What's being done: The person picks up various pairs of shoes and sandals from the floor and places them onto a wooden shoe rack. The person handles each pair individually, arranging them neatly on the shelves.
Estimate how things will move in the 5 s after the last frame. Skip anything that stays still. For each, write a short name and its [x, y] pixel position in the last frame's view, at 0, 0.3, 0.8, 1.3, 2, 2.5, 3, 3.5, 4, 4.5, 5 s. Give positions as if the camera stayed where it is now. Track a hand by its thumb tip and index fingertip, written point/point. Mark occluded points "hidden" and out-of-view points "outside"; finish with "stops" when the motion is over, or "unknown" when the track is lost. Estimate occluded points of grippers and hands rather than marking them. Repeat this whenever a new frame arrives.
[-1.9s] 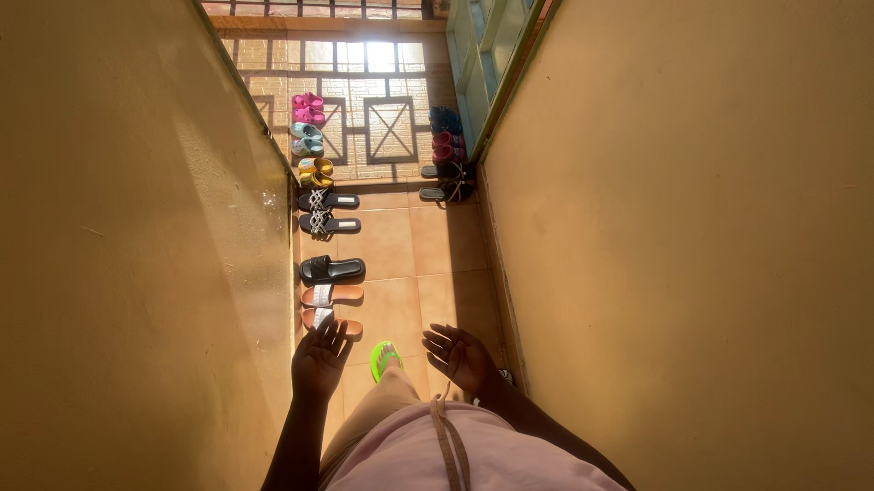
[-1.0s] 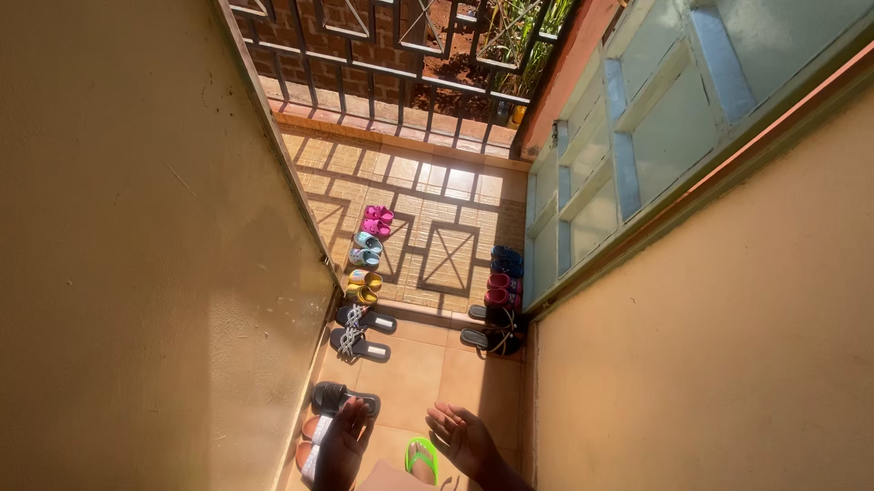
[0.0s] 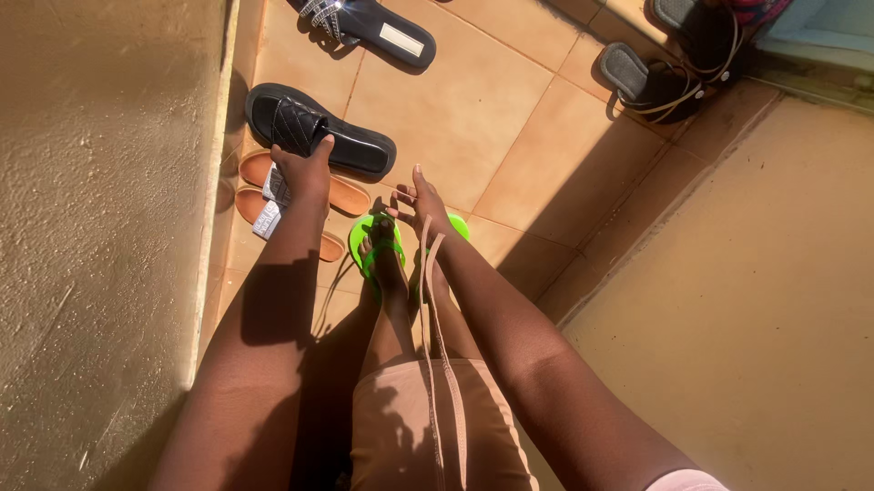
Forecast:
black quilted slide sandal: [321, 132] [318, 128] [383, 197] [520, 413] outside outside outside outside outside outside outside
left hand: [330, 140]/[274, 148] [310, 127]/[265, 113] [343, 210]/[340, 210] [405, 458]/[387, 435] outside outside outside outside outside outside outside
right hand: [419, 170]/[408, 181] [395, 128]/[379, 139] [440, 218]/[450, 204] [623, 417]/[619, 376] outside outside outside outside outside outside outside

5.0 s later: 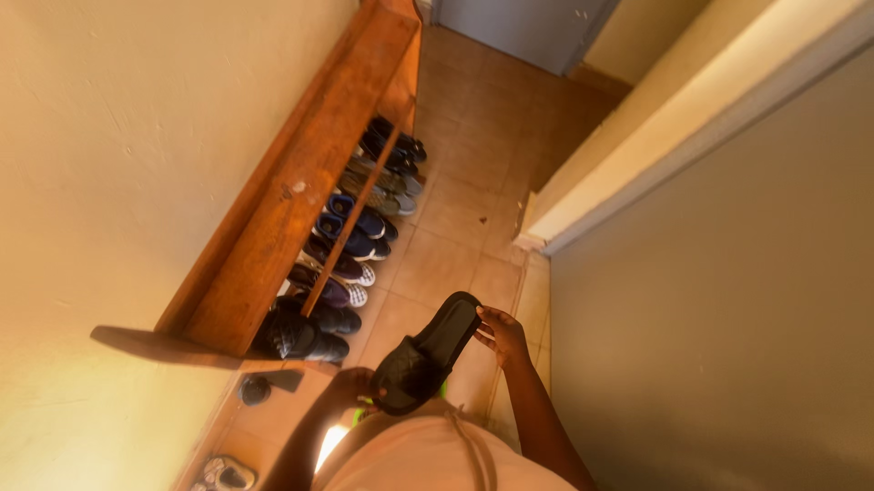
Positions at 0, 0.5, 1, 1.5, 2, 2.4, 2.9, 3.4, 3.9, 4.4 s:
black quilted slide sandal: [426, 353] [366, 305] [330, 289] [326, 284] [324, 293] [325, 296] [324, 294] [314, 290] stops
left hand: [380, 387]/[381, 383] [363, 355]/[363, 349] [348, 320]/[350, 318] [342, 294]/[339, 295] [332, 295]/[322, 307] [333, 294]/[325, 313] [332, 294]/[327, 299] [326, 329]/[318, 323] [370, 401]/[356, 403] outside
right hand: [481, 309]/[481, 311] [382, 261]/[383, 260] [336, 278]/[330, 258] [324, 270]/[320, 259] [303, 266]/[299, 260] [309, 266]/[302, 261] [308, 266]/[303, 261] [339, 266]/[336, 284] [358, 307]/[357, 310] [318, 412]/[334, 427]

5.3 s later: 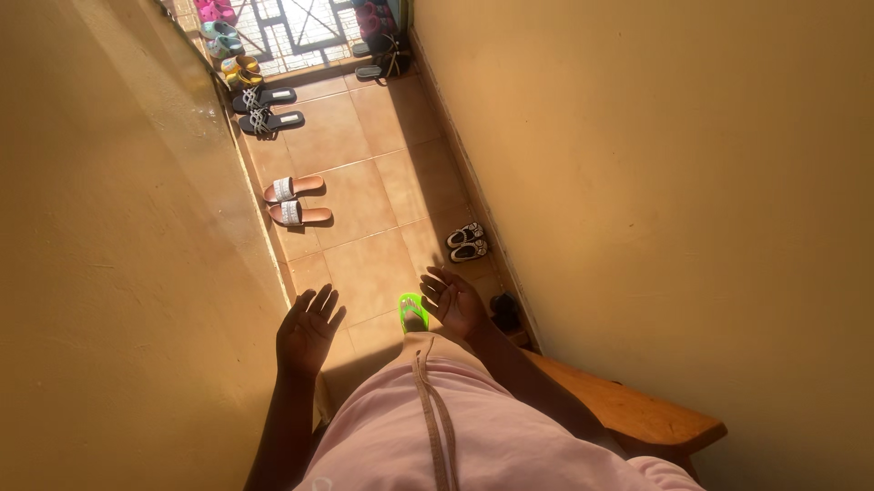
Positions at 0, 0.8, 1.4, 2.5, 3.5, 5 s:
black sandal with beige straps: [381, 70] [381, 70] [381, 70] [381, 70] [384, 69] outside
left hand: [298, 301]/[310, 294] [237, 162]/[245, 149] [255, 49]/[264, 44] outside [361, 68]/[357, 78] outside
right hand: [449, 273]/[434, 271] [373, 121]/[360, 121] [372, 33]/[361, 31] outside [404, 68]/[410, 62] outside

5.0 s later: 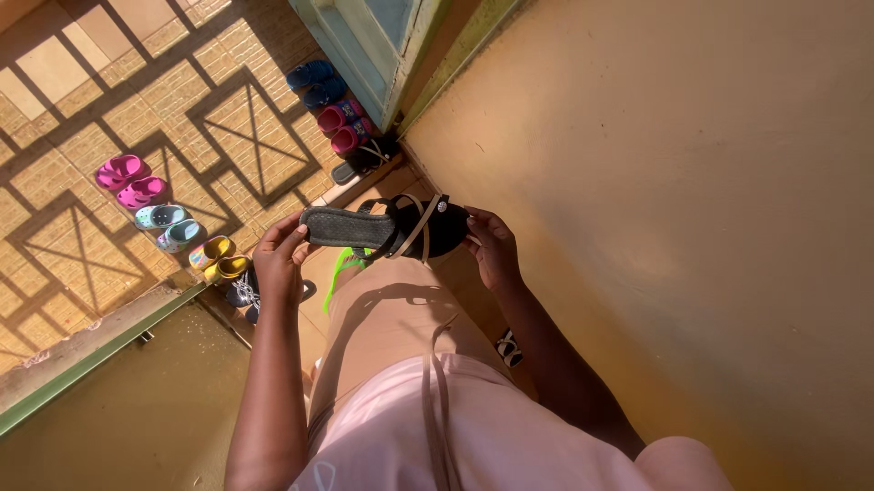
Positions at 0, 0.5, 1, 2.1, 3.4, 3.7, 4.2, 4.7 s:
black sandal with beige straps: [386, 228] [418, 262] [516, 382] outside outside outside outside outside
left hand: [302, 227]/[301, 213] [343, 222]/[349, 205] [502, 317]/[509, 305] outside outside outside outside outside
right hand: [472, 217]/[468, 205] [499, 307]/[504, 296] [535, 451]/[535, 441] outside outside outside outside outside

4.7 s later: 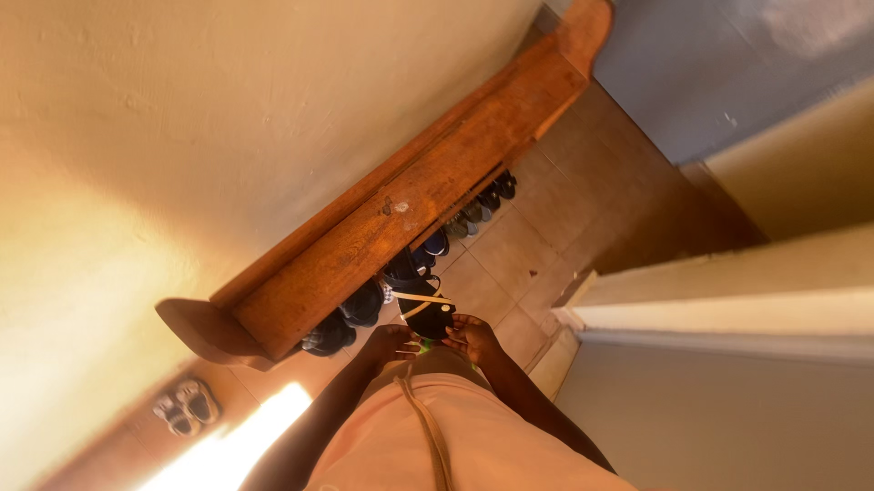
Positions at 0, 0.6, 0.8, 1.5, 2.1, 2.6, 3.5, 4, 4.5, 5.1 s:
black sandal with beige straps: [417, 293] [408, 270] [404, 275] [401, 281] [397, 271] [397, 271] [397, 271] hidden hidden hidden
left hand: [409, 332]/[415, 336] [413, 297]/[400, 286] [405, 289]/[393, 283] [412, 295]/[392, 289] [414, 343]/[409, 336] [412, 389]/[406, 387] outside outside outside outside
right hand: [450, 331]/[448, 316] [430, 278]/[425, 266] [419, 277]/[415, 266] [416, 275]/[411, 271] [464, 281]/[469, 288] [449, 302]/[450, 312] [322, 469]/[325, 482] outside outside outside

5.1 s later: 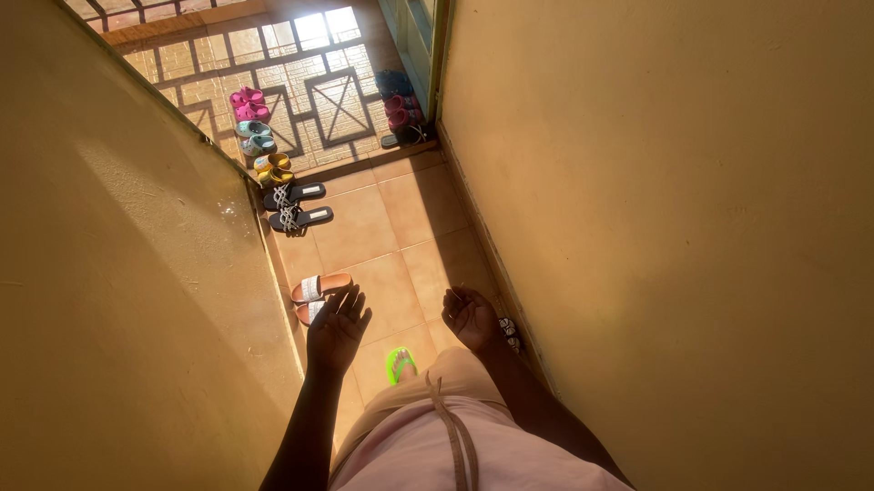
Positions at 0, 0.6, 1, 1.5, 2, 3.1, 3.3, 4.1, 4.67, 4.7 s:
black sandal with beige straps: [404, 136] [404, 136] [404, 136] [404, 136] [404, 136] [405, 136] [400, 136] [351, 34] outside [299, 0]
left hand: [329, 301]/[344, 286] [350, 173]/[364, 163] [339, 126]/[353, 119] [325, 72]/[338, 74] [337, 80]/[349, 83] [382, 133]/[378, 141] [376, 133]/[375, 138] [310, 41]/[307, 40] [278, 23]/[257, 20] [276, 27]/[255, 24]
right hand: [465, 288]/[456, 290] [477, 169]/[470, 169] [455, 117]/[447, 117] [427, 67]/[414, 77] [416, 63]/[409, 71] [421, 131]/[434, 132] [424, 133]/[430, 134] [396, 25]/[396, 28] outside outside

